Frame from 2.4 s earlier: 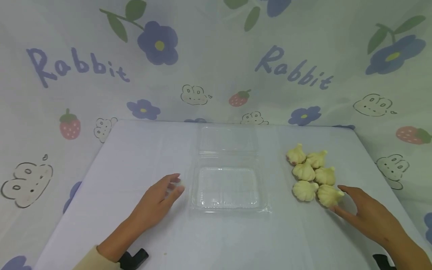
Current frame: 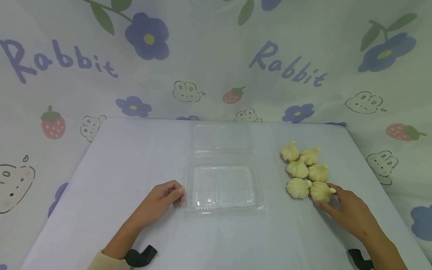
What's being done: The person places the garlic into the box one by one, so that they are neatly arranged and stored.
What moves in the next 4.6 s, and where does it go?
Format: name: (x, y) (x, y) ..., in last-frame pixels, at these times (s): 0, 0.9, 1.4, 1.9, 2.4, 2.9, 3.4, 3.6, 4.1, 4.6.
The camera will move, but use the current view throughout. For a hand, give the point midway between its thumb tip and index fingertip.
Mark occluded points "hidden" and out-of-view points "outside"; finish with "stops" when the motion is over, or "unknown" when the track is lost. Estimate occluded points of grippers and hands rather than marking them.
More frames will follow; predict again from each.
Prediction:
garlic bulb: (321, 192) (322, 193) (322, 193) (324, 191) (323, 187) (319, 184) (308, 176) (299, 174) (272, 173) (248, 171)
right hand: (322, 196) (324, 195) (324, 196) (325, 194) (324, 192) (320, 189) (309, 181) (301, 179) (273, 177) (247, 173)

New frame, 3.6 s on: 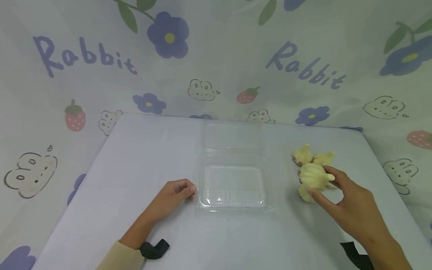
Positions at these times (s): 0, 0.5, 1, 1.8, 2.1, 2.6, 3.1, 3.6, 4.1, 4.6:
garlic bulb: (314, 177) (286, 174) (262, 170) (228, 162) (221, 168) (215, 171) stops
right hand: (315, 182) (287, 179) (261, 173) (227, 165) (219, 169) (213, 174) stops

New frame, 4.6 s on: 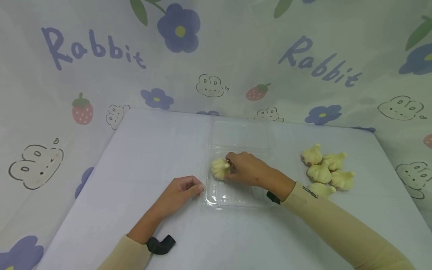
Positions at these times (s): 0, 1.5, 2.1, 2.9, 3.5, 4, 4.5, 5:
right hand: (222, 171) (232, 165) (245, 168) (271, 182) (295, 191) (315, 197) (322, 196) (320, 195)

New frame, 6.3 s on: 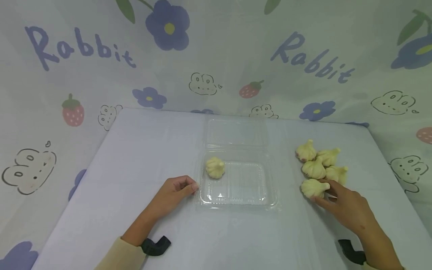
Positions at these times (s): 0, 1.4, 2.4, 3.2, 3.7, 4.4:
garlic bulb: (313, 189) (313, 188) (304, 177) (261, 178) (232, 190) (220, 189)
right hand: (315, 190) (315, 192) (306, 183) (262, 181) (232, 192) (218, 191)

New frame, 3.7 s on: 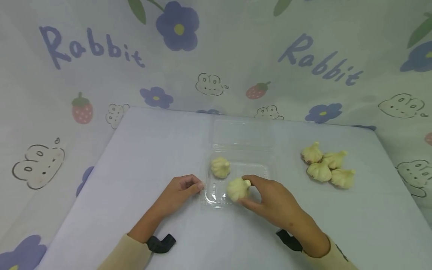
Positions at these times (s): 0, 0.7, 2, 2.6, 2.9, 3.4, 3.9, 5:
garlic bulb: (238, 190) (226, 189) (219, 191) stops
right hand: (238, 192) (223, 191) (230, 191) (234, 183) (255, 176) (313, 171) (348, 169) (345, 178)

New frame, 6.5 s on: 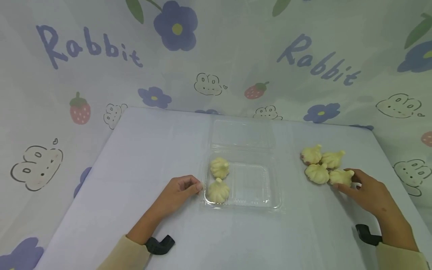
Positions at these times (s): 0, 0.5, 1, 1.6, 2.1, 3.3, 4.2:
garlic bulb: (340, 178) (341, 178) (341, 179) (342, 179) (347, 177) (299, 177) (254, 174)
right hand: (342, 179) (342, 179) (344, 181) (346, 182) (350, 181) (298, 177) (253, 176)

